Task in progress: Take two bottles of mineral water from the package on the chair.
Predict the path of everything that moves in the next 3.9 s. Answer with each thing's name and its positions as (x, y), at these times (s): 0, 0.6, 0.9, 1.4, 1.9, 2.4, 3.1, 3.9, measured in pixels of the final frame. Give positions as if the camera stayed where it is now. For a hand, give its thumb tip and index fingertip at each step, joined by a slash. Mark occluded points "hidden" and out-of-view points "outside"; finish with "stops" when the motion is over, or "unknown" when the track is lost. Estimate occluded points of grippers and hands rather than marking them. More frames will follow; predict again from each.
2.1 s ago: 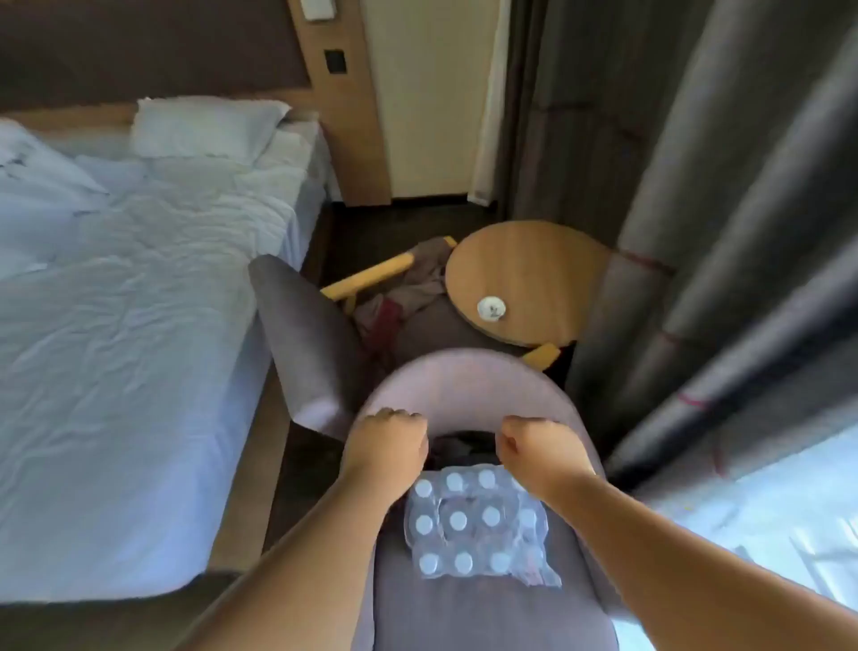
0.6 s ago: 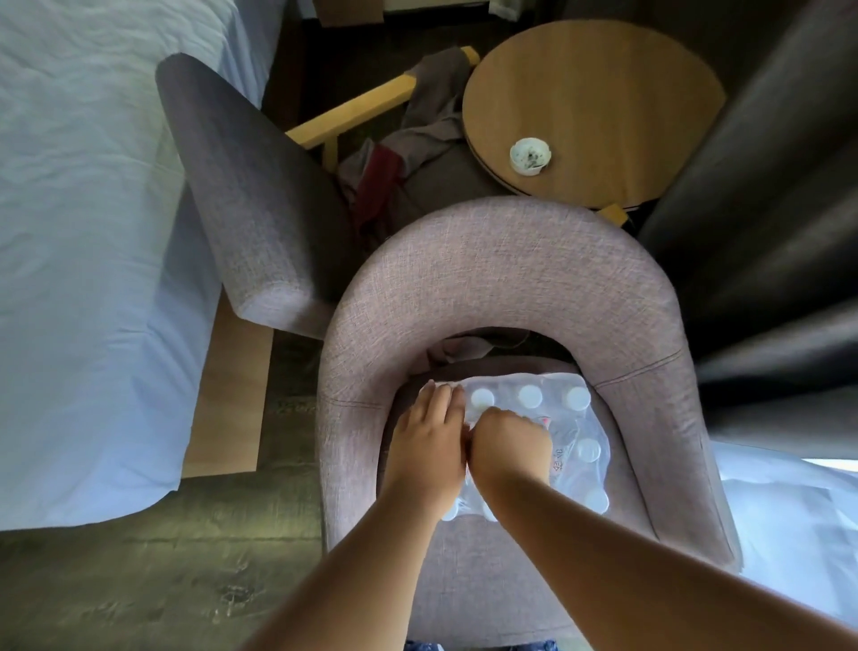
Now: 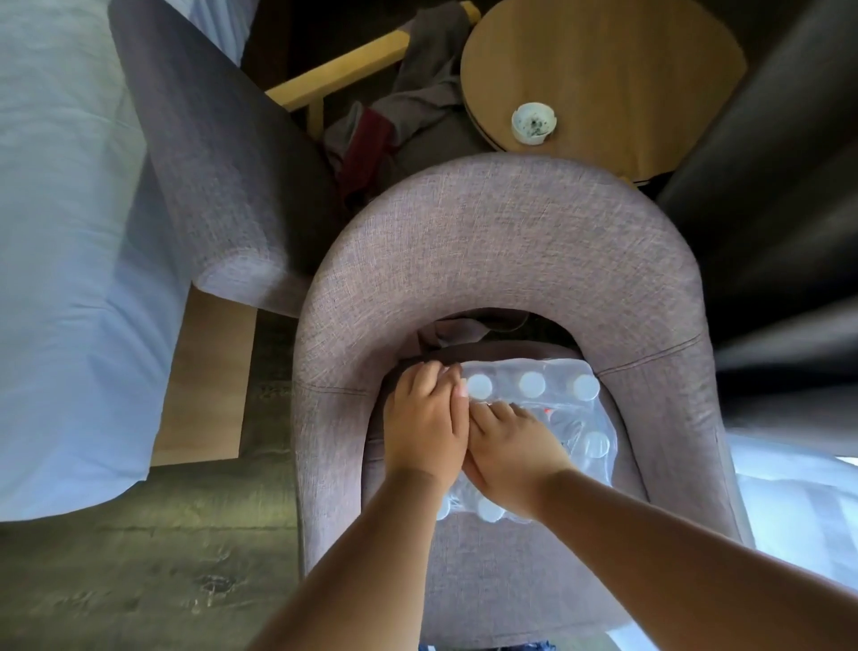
water bottle with white cap and red-white label: (486, 453) (486, 453) (486, 453) (486, 453) (485, 464) (497, 398) (514, 397) (503, 397)
left hand: (453, 381)/(451, 374) (454, 388)/(447, 378) (454, 388)/(446, 375) (454, 393)/(446, 374) (450, 390)/(448, 380) (449, 392)/(451, 380) (509, 410)/(494, 396) (523, 442)/(502, 419)
right hand: (463, 440)/(465, 416) (554, 516)/(594, 539) (533, 502)/(557, 528) (511, 477)/(488, 445) (508, 491)/(493, 452) (505, 353)/(514, 340) (535, 320)/(527, 339) (539, 480)/(536, 438)

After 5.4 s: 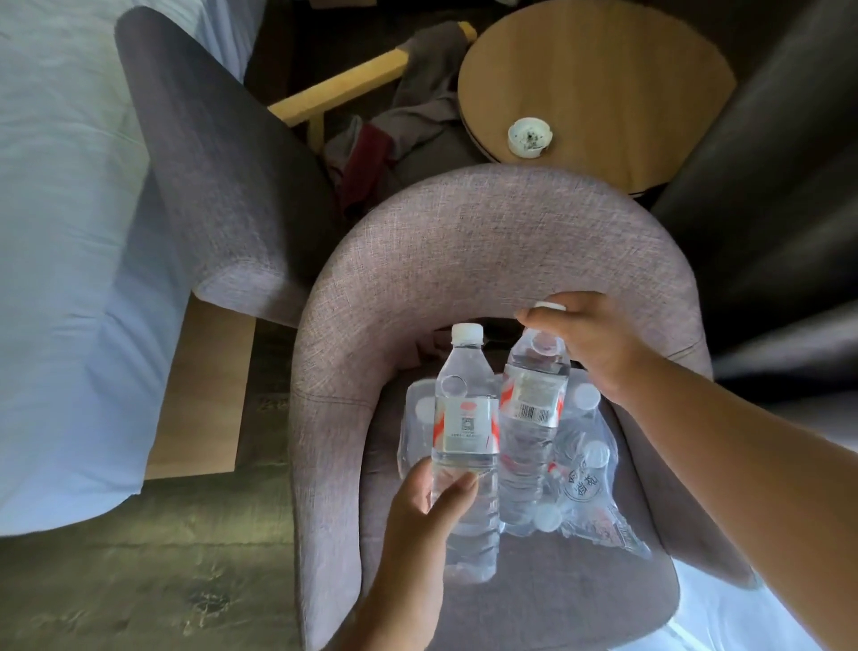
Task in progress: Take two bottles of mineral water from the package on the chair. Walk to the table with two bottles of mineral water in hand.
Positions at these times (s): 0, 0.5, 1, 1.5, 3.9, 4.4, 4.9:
water bottle with white cap and red-white label: (466, 454) (463, 437) (463, 438) (493, 359) hidden hidden hidden
water bottle with white cap and red-white label: (531, 416) (533, 416) (542, 412) (772, 391) hidden hidden hidden
left hand: (484, 486)/(480, 449) (472, 454)/(493, 449) (469, 446)/(493, 445) (557, 462)/(533, 361) unknown
right hand: (514, 315)/(529, 332) (533, 417)/(535, 391) (516, 415)/(511, 418) (788, 413)/(661, 356) unknown

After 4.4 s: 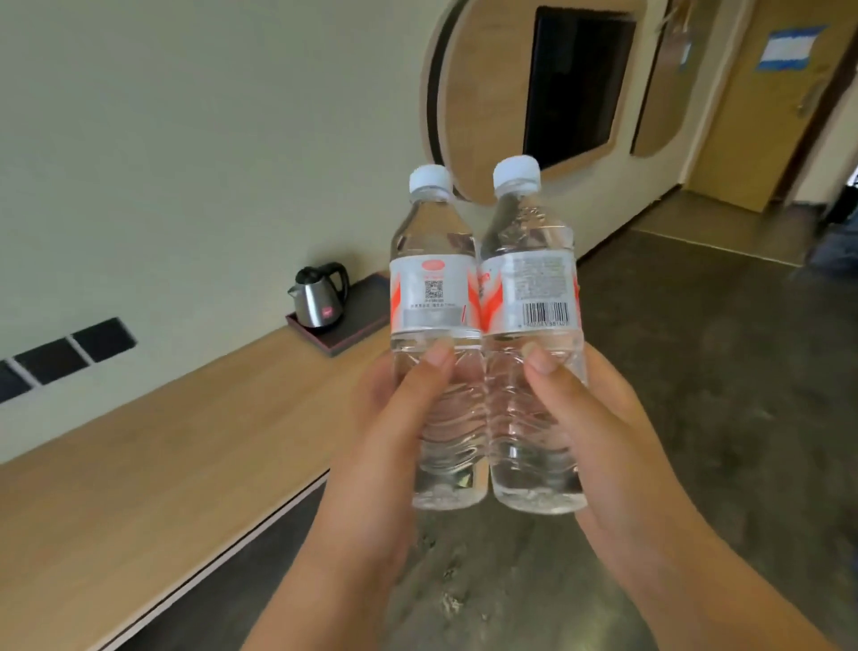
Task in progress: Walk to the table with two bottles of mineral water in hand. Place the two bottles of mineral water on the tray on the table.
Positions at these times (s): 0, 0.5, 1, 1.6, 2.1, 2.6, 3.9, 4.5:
water bottle with white cap and red-white label: (437, 340) (373, 219) (366, 211) (388, 272) (394, 308) (396, 310) (396, 279) (364, 247)
water bottle with white cap and red-white label: (531, 338) (413, 203) (393, 198) (404, 263) (410, 296) (410, 294) (407, 264) (377, 235)
left hand: (432, 348)/(437, 355) (394, 230)/(391, 228) (383, 222)/(374, 218) (405, 276)/(385, 270) (404, 308)/(388, 307) (406, 319)/(385, 308) (392, 269)/(387, 271) (358, 237)/(355, 238)
right hand: (519, 353)/(504, 315) (417, 219)/(406, 207) (398, 213)/(388, 204) (409, 275)/(396, 261) (417, 307)/(403, 295) (418, 304)/(395, 289) (400, 257)/(406, 258) (370, 227)/(375, 229)

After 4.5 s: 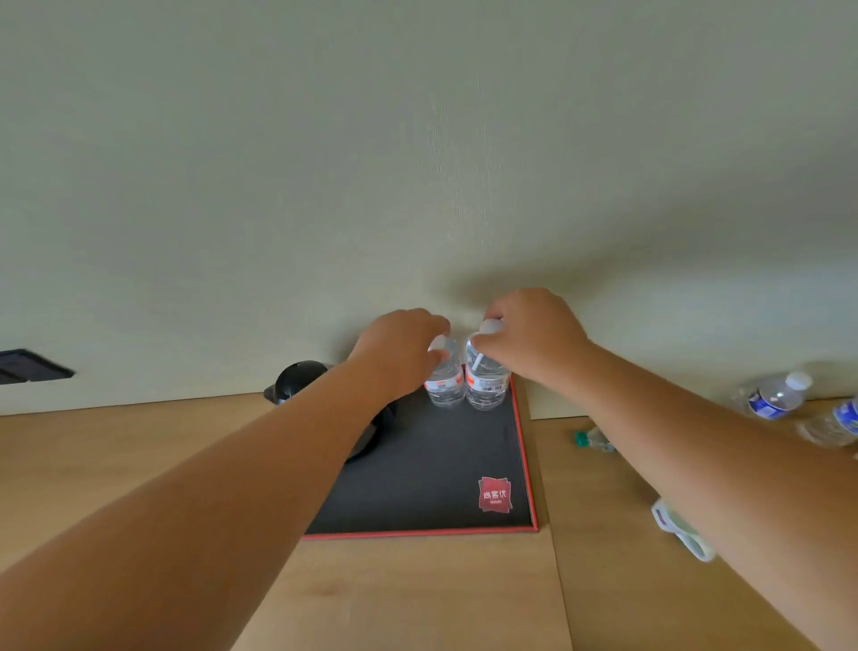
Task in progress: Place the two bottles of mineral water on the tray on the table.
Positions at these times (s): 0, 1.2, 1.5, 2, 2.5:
left hand: (442, 346)/(446, 332) (436, 337)/(457, 318) (435, 333)/(432, 322) stops
right hand: (481, 340)/(496, 345) (472, 318)/(499, 332) (471, 322)/(489, 323) (498, 327)/(501, 333) (493, 327)/(500, 332)

